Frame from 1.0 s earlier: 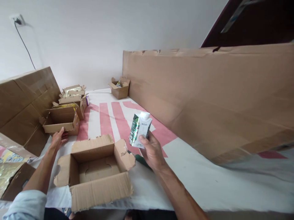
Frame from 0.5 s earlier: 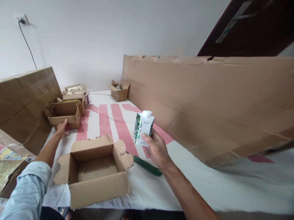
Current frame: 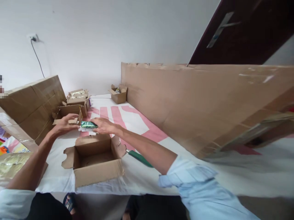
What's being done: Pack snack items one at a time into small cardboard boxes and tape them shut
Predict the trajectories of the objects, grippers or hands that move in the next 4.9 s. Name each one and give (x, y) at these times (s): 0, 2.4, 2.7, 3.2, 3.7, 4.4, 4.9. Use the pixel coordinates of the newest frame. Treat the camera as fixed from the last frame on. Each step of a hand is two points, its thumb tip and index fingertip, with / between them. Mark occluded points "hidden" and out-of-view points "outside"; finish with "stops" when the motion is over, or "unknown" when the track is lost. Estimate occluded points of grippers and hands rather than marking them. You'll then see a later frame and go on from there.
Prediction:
open cardboard box with tabbed flaps: (96, 159) (66, 136) (68, 133) (67, 131) (67, 127) (68, 130) (68, 130)
left hand: (79, 127)/(78, 119) (71, 144)/(66, 145) (72, 138)/(67, 140) (71, 137)/(65, 140) (72, 133)/(65, 136) (77, 142)/(72, 142) (57, 164)/(58, 163)
right hand: (94, 130)/(90, 126) (81, 150)/(80, 139) (101, 151)/(99, 145) (78, 144)/(80, 130) (80, 137)/(81, 128) (120, 158)/(117, 156) (137, 161)/(137, 158)

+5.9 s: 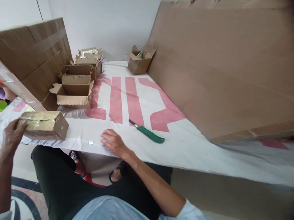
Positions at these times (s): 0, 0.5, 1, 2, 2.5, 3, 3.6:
small white sticker: (91, 142) (91, 142) (90, 144) (90, 144) (90, 142) (87, 146) (83, 148)
left hand: (28, 123)/(24, 119) (32, 130)/(23, 124) (72, 146)/(75, 144) (88, 148)/(89, 146) (87, 147)/(89, 145) (89, 144)/(87, 148) (85, 146)/(84, 151)
right hand: (103, 139)/(100, 137) (91, 143)/(91, 144) (92, 144)/(92, 145) (91, 145)/(92, 144) (92, 140)/(93, 145) (85, 143)/(89, 147) (83, 149)/(87, 152)

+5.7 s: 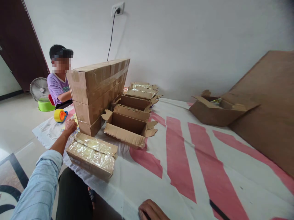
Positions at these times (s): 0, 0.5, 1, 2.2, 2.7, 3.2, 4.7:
green utility knife: (221, 212) (221, 212) (221, 212) (221, 212) (221, 212) (221, 212) (199, 193)
cardboard box with shiny tape: (93, 156) (93, 156) (93, 162) (184, 203) (184, 204) (186, 205) outside

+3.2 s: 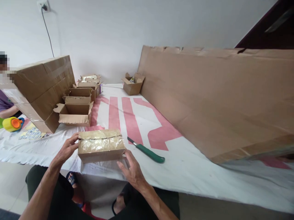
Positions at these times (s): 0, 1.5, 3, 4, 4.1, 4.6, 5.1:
green utility knife: (147, 152) (117, 138) (117, 132) (149, 146) (149, 147) (156, 151) (156, 151)
left hand: (85, 144)/(88, 139) (84, 153)/(88, 142) (84, 151)/(87, 140) (86, 149)/(87, 134) (87, 150)/(87, 132) (90, 149)/(85, 129) (87, 139)/(85, 134)
right hand: (119, 161)/(119, 150) (114, 140)/(114, 143) (119, 133)/(119, 136) (152, 149)/(149, 146) (147, 149)/(144, 145) (123, 159)/(119, 161) (103, 158)/(105, 154)

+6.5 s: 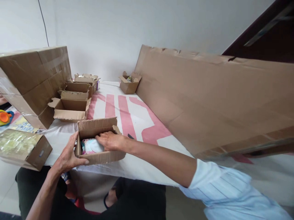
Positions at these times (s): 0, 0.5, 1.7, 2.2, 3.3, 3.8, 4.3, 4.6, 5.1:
cardboard box with shiny tape: (100, 145) (98, 145) (111, 164) stops
pink wipes pack with white lid: (93, 146) (94, 143) (96, 123) (91, 103) (94, 108) (95, 104) (98, 103) (102, 132) (88, 145)
left hand: (88, 160)/(80, 130) (87, 157)/(79, 129) (92, 134)/(88, 111) (87, 109)/(85, 102) (91, 117)/(88, 107) (90, 113)/(87, 103) (92, 118)/(89, 102) (88, 150)/(90, 122) (78, 155)/(77, 126)
right hand: (104, 149)/(98, 143) (102, 149)/(98, 140) (105, 113)/(103, 111) (104, 102)/(100, 99) (109, 102)/(100, 109) (111, 97)/(100, 104) (106, 113)/(104, 98) (108, 146)/(111, 120) (99, 147)/(99, 134)

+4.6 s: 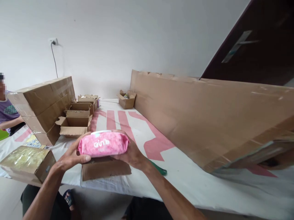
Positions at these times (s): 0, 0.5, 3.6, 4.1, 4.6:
cardboard box with shiny tape: (106, 165) (106, 165) (102, 156) (96, 154) (91, 152)
pink wipes pack with white lid: (103, 144) (91, 154) (81, 126) stops
left hand: (91, 158)/(93, 135) (83, 163)/(82, 138) (83, 127)/(77, 124) (78, 132)/(76, 132) (89, 171)/(94, 163)
right hand: (108, 156)/(110, 133) (101, 156)/(98, 142) (114, 163)/(113, 143) unknown

